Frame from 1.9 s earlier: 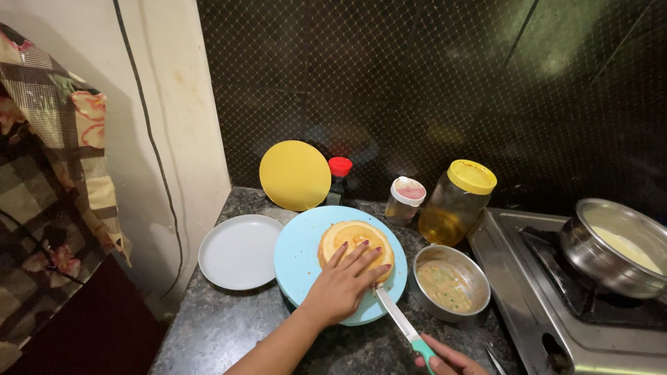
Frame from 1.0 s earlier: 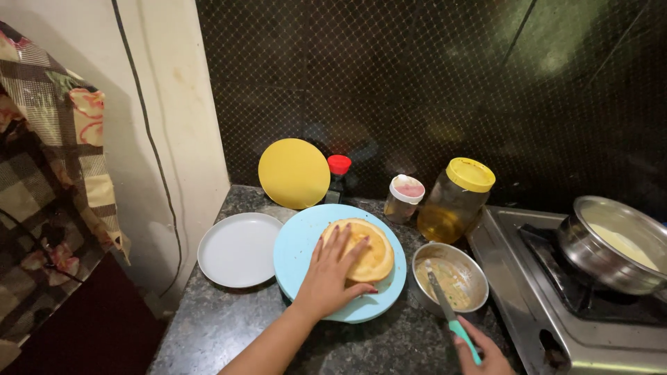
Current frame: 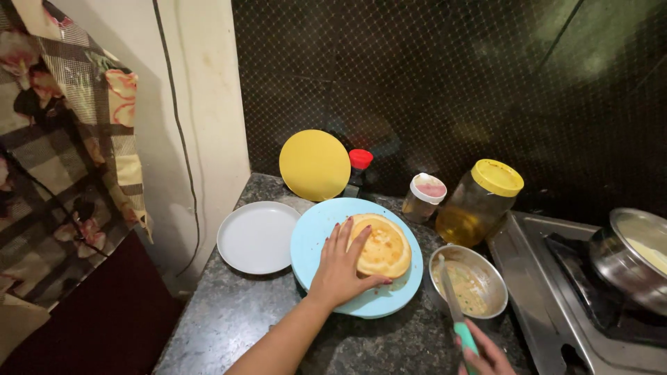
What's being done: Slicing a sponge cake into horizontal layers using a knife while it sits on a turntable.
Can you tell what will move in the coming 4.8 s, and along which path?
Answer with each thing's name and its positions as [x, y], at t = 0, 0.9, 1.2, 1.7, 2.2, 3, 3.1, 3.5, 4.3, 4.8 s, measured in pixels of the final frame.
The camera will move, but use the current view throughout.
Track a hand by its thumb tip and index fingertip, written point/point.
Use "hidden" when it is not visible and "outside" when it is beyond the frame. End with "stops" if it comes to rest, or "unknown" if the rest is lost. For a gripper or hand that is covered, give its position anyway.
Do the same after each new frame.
knife with teal handle: [456, 315] [423, 313] [420, 314] [418, 271] [412, 255] stops
top sponge cake layer: [377, 246] [378, 247] [377, 245] [377, 246] [378, 245] [378, 248] [378, 247] [326, 220] [325, 222] [332, 225]
left hand: [389, 283]/[368, 225] [388, 284]/[368, 227] [389, 283]/[368, 226] [389, 284]/[367, 226] [386, 273]/[355, 222] [348, 231]/[347, 222] [349, 228]/[346, 224] [301, 220]/[327, 210] [289, 216]/[316, 198] [296, 217]/[324, 201]
right hand: [466, 349]/[468, 324] [423, 330]/[430, 312] [421, 335]/[426, 314] [420, 293]/[424, 273] [417, 266]/[421, 253] [404, 234]/[402, 231] [404, 234]/[403, 229] [322, 221]/[328, 211] [303, 248]/[307, 203] [310, 245]/[319, 202]

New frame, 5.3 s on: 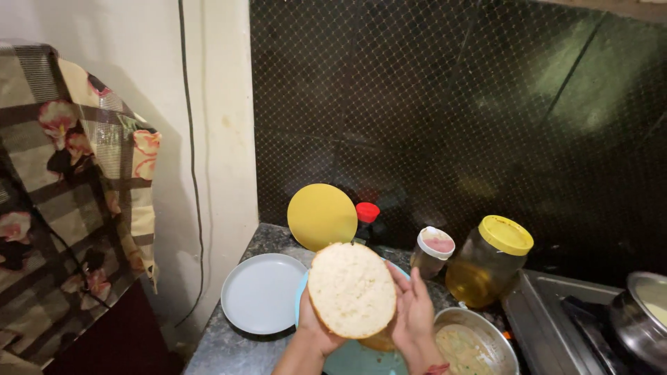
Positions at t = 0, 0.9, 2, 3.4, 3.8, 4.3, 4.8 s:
top sponge cake layer: [351, 291] [358, 292] [357, 295] [352, 308] [356, 319] [367, 325] [369, 330]
left hand: [318, 269]/[350, 260] [326, 281]/[352, 264] [321, 281]/[350, 269] [320, 293]/[348, 278] [329, 294]/[356, 285] [345, 291]/[374, 291] [355, 293]/[385, 300]
right hand: [416, 270]/[384, 264] [341, 321]/[350, 269] [330, 326]/[335, 273] [325, 335]/[340, 280] [348, 321]/[362, 266] [413, 262]/[374, 259] [408, 269]/[363, 275]

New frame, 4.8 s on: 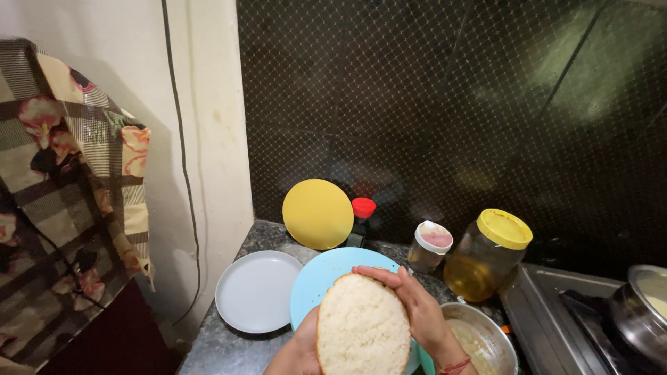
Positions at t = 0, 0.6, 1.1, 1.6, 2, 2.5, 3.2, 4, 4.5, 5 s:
top sponge cake layer: [364, 327] [327, 306] [300, 288] [317, 283] [341, 298] [375, 269] [373, 272] [356, 272] [359, 273] [360, 279]
grey plate: [261, 292] [261, 292] [261, 292] [261, 292] [261, 292] [261, 292] [246, 270] [357, 290] stops
left hand: [350, 289]/[380, 296] [301, 280]/[333, 277] [266, 269]/[298, 263] [279, 262]/[315, 255] [303, 256]/[336, 253] [306, 240]/[298, 233] [199, 258]/[193, 260] [304, 266]/[304, 258] stops
right hand: [403, 265]/[358, 271] [393, 275]/[374, 267] [340, 282]/[327, 284] [368, 283]/[338, 276] [376, 296]/[354, 274] [409, 275]/[388, 252] [410, 275]/[387, 255] [394, 252]/[361, 245] [394, 246]/[364, 244] [401, 248]/[371, 251]

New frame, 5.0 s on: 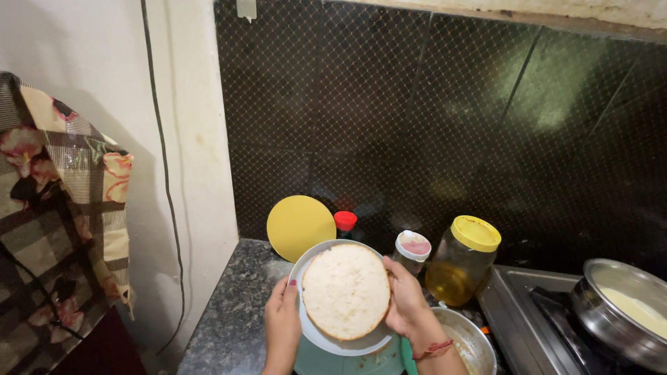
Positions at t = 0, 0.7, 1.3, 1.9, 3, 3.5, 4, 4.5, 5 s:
top sponge cake layer: [346, 292] [341, 291] [345, 298] [346, 310] [339, 306] [340, 305] [337, 308] [338, 312] [343, 315]
grey plate: [343, 297] [338, 298] [341, 303] [344, 312] [338, 309] [339, 307] [338, 311] [337, 317] [341, 317]
left hand: [291, 285]/[295, 276] [284, 285]/[288, 278] [287, 286]/[288, 278] [295, 284]/[305, 284] [287, 284]/[296, 281] [288, 281]/[297, 279] [287, 285]/[296, 281] [286, 292]/[294, 286] [289, 296]/[295, 291]
right hand: [384, 259]/[356, 264] [398, 262]/[381, 262] [389, 267]/[386, 255] [311, 331]/[310, 285] [323, 305]/[334, 263] [320, 306]/[334, 265] [329, 304]/[338, 265] [358, 293]/[359, 264] [373, 285]/[373, 264]

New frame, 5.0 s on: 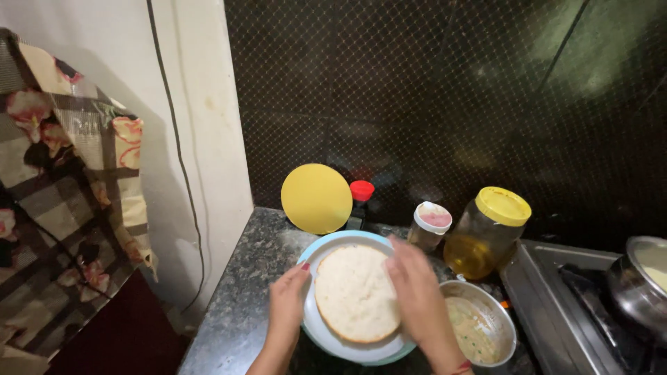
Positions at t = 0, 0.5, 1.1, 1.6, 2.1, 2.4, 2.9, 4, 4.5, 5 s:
top sponge cake layer: [359, 293] [359, 285] [360, 291] [352, 297] [352, 299] [355, 302] [359, 306] [357, 311] [345, 305] [281, 267]
grey plate: [357, 298] [357, 290] [363, 291] [352, 294] [355, 298] [357, 300] [361, 306] [358, 314] [345, 308] [275, 268]
left hand: [304, 271]/[310, 267] [302, 269]/[310, 259] [303, 268]/[324, 264] [296, 271]/[314, 265] [301, 271]/[318, 266] [304, 272]/[321, 271] [308, 275]/[322, 274] [303, 283]/[321, 284] [288, 284]/[307, 283] [221, 271]/[238, 259]
right hand: [393, 266]/[393, 244] [416, 275]/[405, 263] [417, 280]/[412, 269] [388, 282]/[397, 261] [393, 284]/[396, 263] [399, 284]/[399, 265] [402, 282]/[397, 276] [344, 311]/[358, 267] [374, 295]/[386, 262] [391, 304]/[398, 280]

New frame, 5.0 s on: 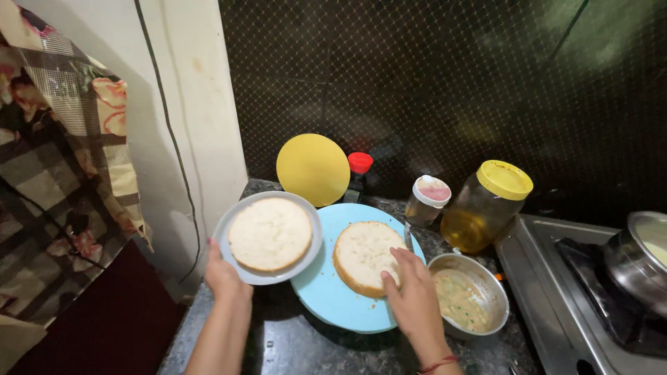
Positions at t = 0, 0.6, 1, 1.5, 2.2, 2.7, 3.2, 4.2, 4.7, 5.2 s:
knife with teal handle: [409, 242] [409, 242] [409, 242] [409, 242] [420, 276] [425, 272] [418, 255] [393, 283] [364, 300] [356, 298]
top sponge cake layer: [270, 235] [253, 233] [271, 237] [265, 242] stops
grey plate: [267, 237] [249, 237] [271, 241] [260, 243] stops
left hand: [210, 240]/[228, 228] [201, 238]/[214, 243] [231, 239]/[235, 245] [221, 249]/[220, 250] [317, 250]/[297, 222] [367, 308]/[332, 232] [364, 298]/[330, 234] [375, 279]/[381, 280] [358, 280]/[364, 281] [356, 281]/[361, 281]
right hand: [385, 273]/[393, 250] [359, 272]/[371, 240] [362, 267]/[373, 240] [413, 258]/[422, 243] [415, 287]/[423, 268] [421, 274]/[424, 277] [416, 262]/[419, 261] [450, 276]/[452, 273] [463, 296]/[465, 298] [483, 284]/[485, 277]

